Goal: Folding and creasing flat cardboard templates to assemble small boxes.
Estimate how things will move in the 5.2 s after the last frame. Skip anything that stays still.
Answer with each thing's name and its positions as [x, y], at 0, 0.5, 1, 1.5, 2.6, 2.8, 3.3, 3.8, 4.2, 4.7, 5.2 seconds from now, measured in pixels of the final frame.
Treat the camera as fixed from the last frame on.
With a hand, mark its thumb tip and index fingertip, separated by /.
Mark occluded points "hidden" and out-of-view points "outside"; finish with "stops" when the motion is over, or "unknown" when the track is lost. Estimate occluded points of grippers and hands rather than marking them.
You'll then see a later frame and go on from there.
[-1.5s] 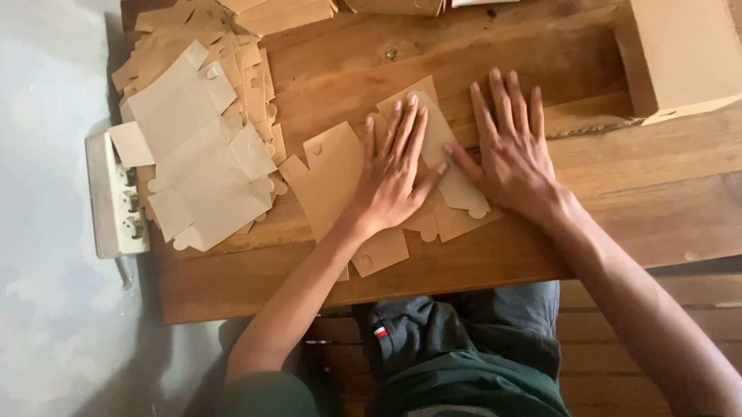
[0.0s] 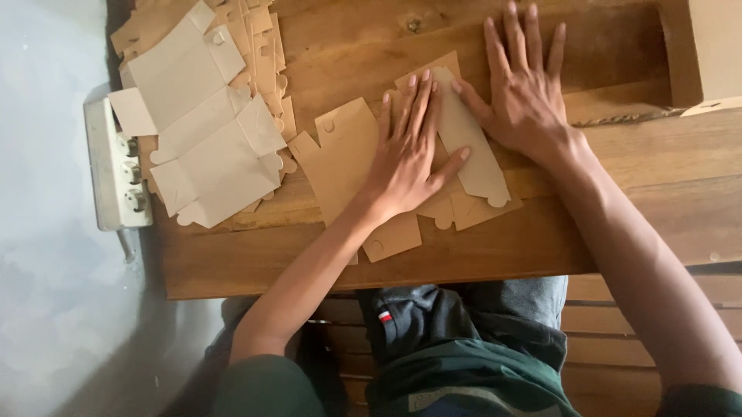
right hand: [456, 83]/[492, 14] [483, 173]/[511, 106] [491, 174]/[522, 107] [461, 101]/[499, 30] [490, 182]/[515, 115] [493, 178]/[517, 115] [466, 103]/[499, 35] [466, 113]/[487, 34] [491, 169]/[508, 89] [486, 166]/[513, 90] [461, 99]/[489, 25]

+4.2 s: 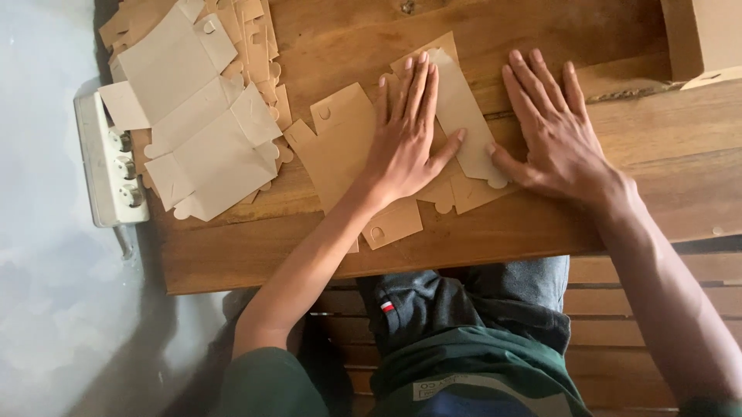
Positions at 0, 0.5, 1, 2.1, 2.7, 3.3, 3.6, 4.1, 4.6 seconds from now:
flat die-cut cardboard box template: [398, 147] [399, 146] [399, 146] [429, 128] [395, 85] [409, 127] [406, 130] [397, 126] [399, 126]
left hand: [467, 132]/[434, 67] [467, 132]/[433, 67] [467, 131]/[435, 68] [385, 109]/[371, 75] [348, 95]/[352, 119] [400, 126]/[404, 109] [455, 79]/[444, 21] [483, 137]/[453, 27] [481, 159]/[445, 30]
right hand: [491, 149]/[506, 65] [486, 145]/[511, 66] [459, 79]/[484, 1] [564, 39]/[537, 40] [547, 32]/[532, 26] [559, 68]/[514, 68] [534, 62]/[505, 31] [481, 94]/[466, 57] [478, 97]/[465, 61]

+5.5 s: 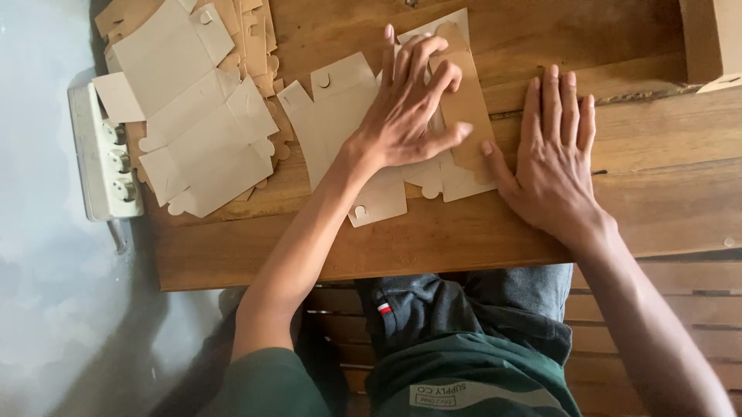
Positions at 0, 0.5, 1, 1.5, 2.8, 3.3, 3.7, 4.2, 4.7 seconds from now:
left hand: [470, 125]/[447, 92] [454, 126]/[445, 89] [454, 126]/[448, 80] [459, 125]/[445, 90] [483, 154]/[450, 66] [483, 152]/[445, 90] [479, 156]/[445, 90] [480, 156]/[445, 90] [480, 156]/[451, 79]
right hand: [485, 144]/[537, 76] [473, 83]/[521, 13] [461, 52]/outside [476, 125]/[509, 55] [449, 41]/outside [471, 112]/[494, 39] [487, 158]/[507, 92] [481, 115]/[498, 45] [458, 50]/outside

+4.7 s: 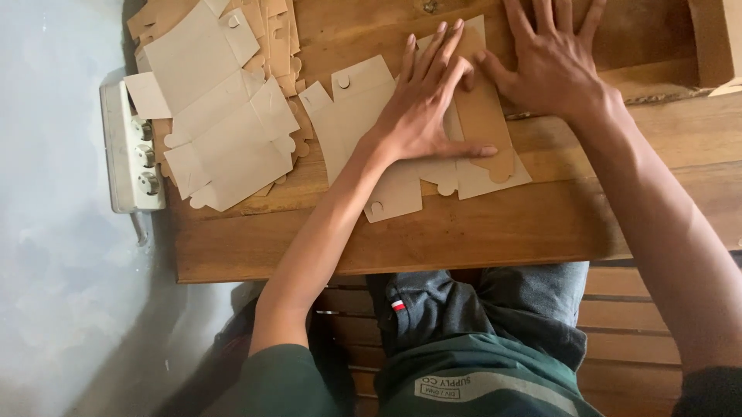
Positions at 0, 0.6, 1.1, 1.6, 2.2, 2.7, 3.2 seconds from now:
left hand: [498, 156]/[470, 82] [498, 158]/[465, 85] [496, 154]/[463, 92] [492, 161]/[466, 87] [491, 164]/[464, 34] stops
right hand: [478, 53]/outside [475, 87]/[500, 14] [495, 147]/[513, 76] [490, 134]/[510, 52] [460, 50]/outside [466, 51]/outside [484, 105]/[510, 26]

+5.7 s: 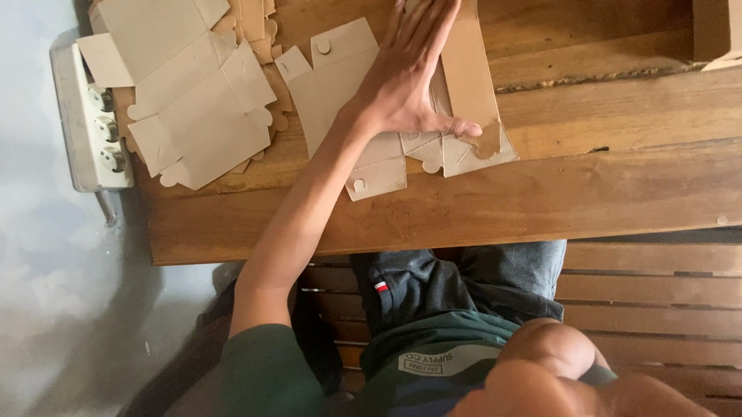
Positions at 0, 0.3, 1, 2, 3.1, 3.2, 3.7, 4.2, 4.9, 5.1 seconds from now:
flat die-cut cardboard box template: [392, 93] [397, 97] [400, 94] [402, 93] [401, 94] [401, 94] [401, 92] [400, 91] [425, 88] [428, 87]
left hand: [481, 137]/[456, 2] [482, 140]/[457, 0] [488, 140]/outside [487, 138]/outside [490, 139]/outside [491, 139]/outside [495, 137]/outside [490, 117]/outside outside [437, 50]/[438, 3]

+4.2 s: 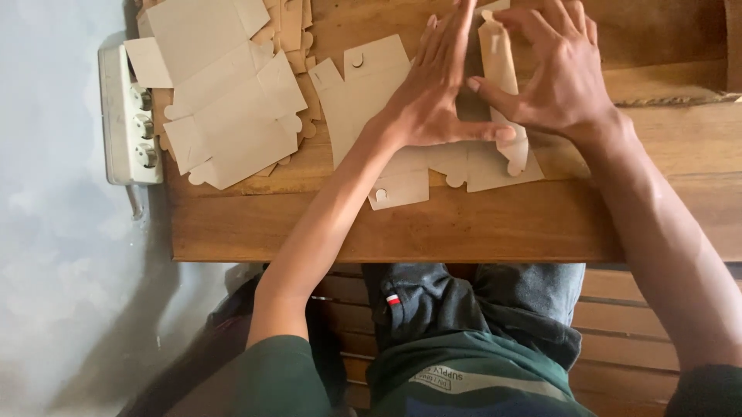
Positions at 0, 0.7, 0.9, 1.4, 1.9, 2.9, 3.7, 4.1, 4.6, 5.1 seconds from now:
flat die-cut cardboard box template: [423, 107] [447, 105] [450, 105] [438, 98] [421, 101] [440, 102] [454, 111] stops
left hand: [511, 137]/[472, 1] outside [465, 69]/[467, 25] [483, 114]/[463, 76] [486, 111]/[450, 52] [512, 133]/[494, 73] [506, 195]/[507, 99] [504, 194]/[507, 67] [506, 194]/[494, 59] [505, 193]/[494, 60]
right hand: [476, 81]/[502, 18] [542, 46]/[566, 39] [550, 39]/[576, 35] [556, 66]/[552, 48] [546, 103]/[522, 91] [527, 173]/[527, 149] [546, 205]/[601, 151] [524, 194]/[607, 114] [494, 152]/[582, 61] [520, 193]/[606, 114]

